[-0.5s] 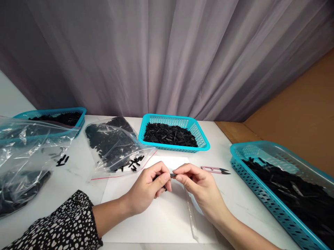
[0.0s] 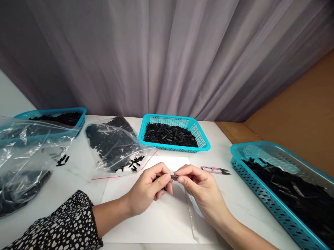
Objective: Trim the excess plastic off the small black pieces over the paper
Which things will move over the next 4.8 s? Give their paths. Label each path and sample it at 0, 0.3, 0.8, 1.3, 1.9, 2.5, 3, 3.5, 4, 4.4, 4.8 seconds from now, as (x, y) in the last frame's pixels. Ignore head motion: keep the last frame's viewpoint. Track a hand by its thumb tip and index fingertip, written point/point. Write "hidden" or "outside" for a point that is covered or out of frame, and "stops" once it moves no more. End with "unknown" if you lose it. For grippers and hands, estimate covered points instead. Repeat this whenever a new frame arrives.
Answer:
handful of small black plastic pieces: (162, 183) (160, 180) (160, 183) (158, 182) (160, 184) (158, 179) (160, 186) (158, 182) (155, 175) (153, 173) (155, 180)
left hand: (172, 172)/(168, 183) (176, 178)/(171, 187) (178, 181)/(174, 187) (165, 168)/(169, 168) (171, 166)/(169, 181) (175, 171)/(169, 182) (172, 167)/(169, 179) (173, 170)/(168, 180) (171, 167)/(166, 173) stops
right hand: (176, 175)/(175, 176) (175, 177)/(173, 184) (176, 176)/(177, 183) (168, 182)/(168, 179) (175, 169)/(174, 178) (177, 168)/(186, 181) (178, 169)/(178, 178) (176, 170)/(176, 180) (177, 172)/(173, 173) (177, 172)/(173, 172) (190, 163)/(191, 172)

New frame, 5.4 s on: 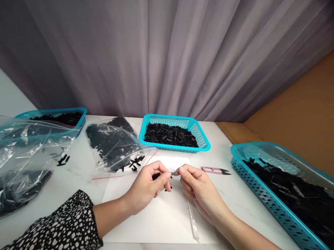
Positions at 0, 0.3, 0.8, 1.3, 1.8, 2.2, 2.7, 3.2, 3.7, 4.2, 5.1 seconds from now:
handful of small black plastic pieces: (156, 177) (156, 177) (159, 183) (160, 184) (157, 184) (159, 183) (160, 185) (159, 180) (160, 185) (158, 185) (156, 182)
left hand: (173, 172)/(167, 179) (173, 172)/(167, 178) (171, 171)/(170, 170) (171, 168)/(164, 176) (163, 161)/(168, 171) (169, 166)/(165, 169) (171, 169)/(165, 174) (177, 178)/(169, 182) (172, 169)/(170, 171) (169, 164)/(172, 173) (166, 167)/(167, 168)
right hand: (178, 166)/(178, 178) (178, 167)/(180, 180) (179, 168)/(175, 168) (186, 161)/(186, 177) (175, 172)/(172, 171) (177, 172)/(173, 170) (186, 163)/(185, 170) (174, 170)/(179, 181) (180, 167)/(175, 168) (185, 162)/(189, 175) (177, 172)/(173, 170)

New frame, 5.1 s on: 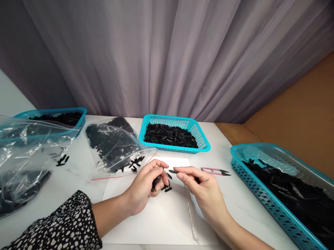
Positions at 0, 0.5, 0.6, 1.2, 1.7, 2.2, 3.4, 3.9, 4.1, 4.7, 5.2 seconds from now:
handful of small black plastic pieces: (156, 183) (155, 177) (155, 177) (155, 178) (160, 184) (162, 184) (156, 186) (156, 186) (156, 184) (156, 191) (162, 190)
left hand: (166, 167)/(167, 168) (170, 168)/(166, 171) (170, 169)/(167, 170) (173, 173)/(168, 178) (171, 183)/(170, 176) (174, 174)/(167, 178) (171, 170)/(175, 173) (171, 169)/(167, 180) (171, 169)/(166, 179) (168, 188)/(170, 181) (175, 179)/(175, 178)
right hand: (177, 173)/(173, 171) (180, 168)/(179, 179) (181, 167)/(183, 179) (177, 171)/(173, 170) (181, 165)/(180, 174) (186, 162)/(187, 176) (181, 167)/(175, 172) (187, 163)/(188, 175) (178, 170)/(177, 172) (180, 167)/(179, 176) (191, 161)/(190, 175)

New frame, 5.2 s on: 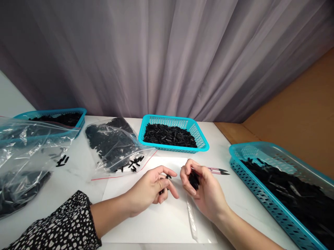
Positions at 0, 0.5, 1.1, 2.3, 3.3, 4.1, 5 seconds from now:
handful of small black plastic pieces: (161, 190) (160, 186) (157, 181) (153, 175) (157, 177) (159, 179) (160, 177)
left hand: (175, 178)/(174, 177) (172, 174)/(171, 167) (168, 163)/(167, 168) (172, 169)/(164, 174) (170, 169)/(167, 171) (171, 168)/(172, 167) (170, 172)/(170, 167)
right hand: (190, 160)/(189, 174) (173, 173)/(170, 174) (180, 165)/(184, 178) (174, 173)/(169, 173) unknown

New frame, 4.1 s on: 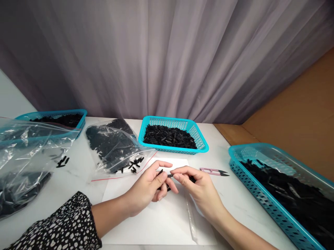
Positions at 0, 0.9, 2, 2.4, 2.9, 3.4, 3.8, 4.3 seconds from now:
handful of small black plastic pieces: (159, 181) (160, 178) hidden hidden (160, 184) (161, 190) (155, 182) hidden
bunch of trimmed black plastic pieces: (192, 179) (195, 177) (194, 186) (191, 187) (190, 190) (193, 179) (192, 181) (192, 184)
left hand: (171, 170)/(172, 168) (170, 173)/(169, 168) (168, 177)/(170, 185) (168, 178)/(170, 185) (171, 179)/(171, 188) (171, 184)/(175, 188) (170, 171)/(166, 179) (169, 169)/(167, 182)
right hand: (173, 173)/(170, 175) (178, 169)/(174, 171) (176, 178)/(173, 180) (175, 178)/(171, 180) (179, 178)/(174, 183) (180, 174)/(179, 178) (177, 170)/(173, 174) (175, 176)/(169, 173)

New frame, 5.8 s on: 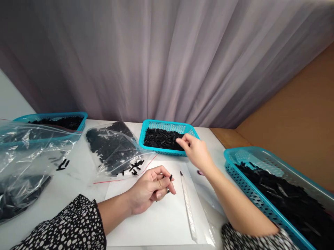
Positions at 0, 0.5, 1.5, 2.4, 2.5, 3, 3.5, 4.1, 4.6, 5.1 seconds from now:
clear plastic sleeve with white strip: (192, 207) (192, 207) (198, 204) (193, 209) (192, 211) (206, 205) (198, 208) (192, 212) (203, 207) (195, 211)
handful of small black plastic pieces: (158, 187) (154, 187) (155, 186) (156, 185) (156, 185) (154, 190) (150, 186) (151, 186) stops
left hand: (174, 177)/(168, 179) (168, 170)/(165, 176) (170, 170)/(165, 174) (171, 170)/(167, 177) (171, 170)/(167, 177) (172, 174)/(166, 177) (168, 173)/(165, 172) (169, 174)/(163, 175) stops
right hand: (177, 138)/(181, 147) (192, 178)/(184, 185) (176, 182)/(175, 183) (177, 183)/(174, 190) (178, 184)/(173, 190) (185, 177)/(184, 181) (181, 185)/(179, 192) (182, 193)/(175, 196) (187, 176)/(180, 176) (182, 184)/(176, 191)

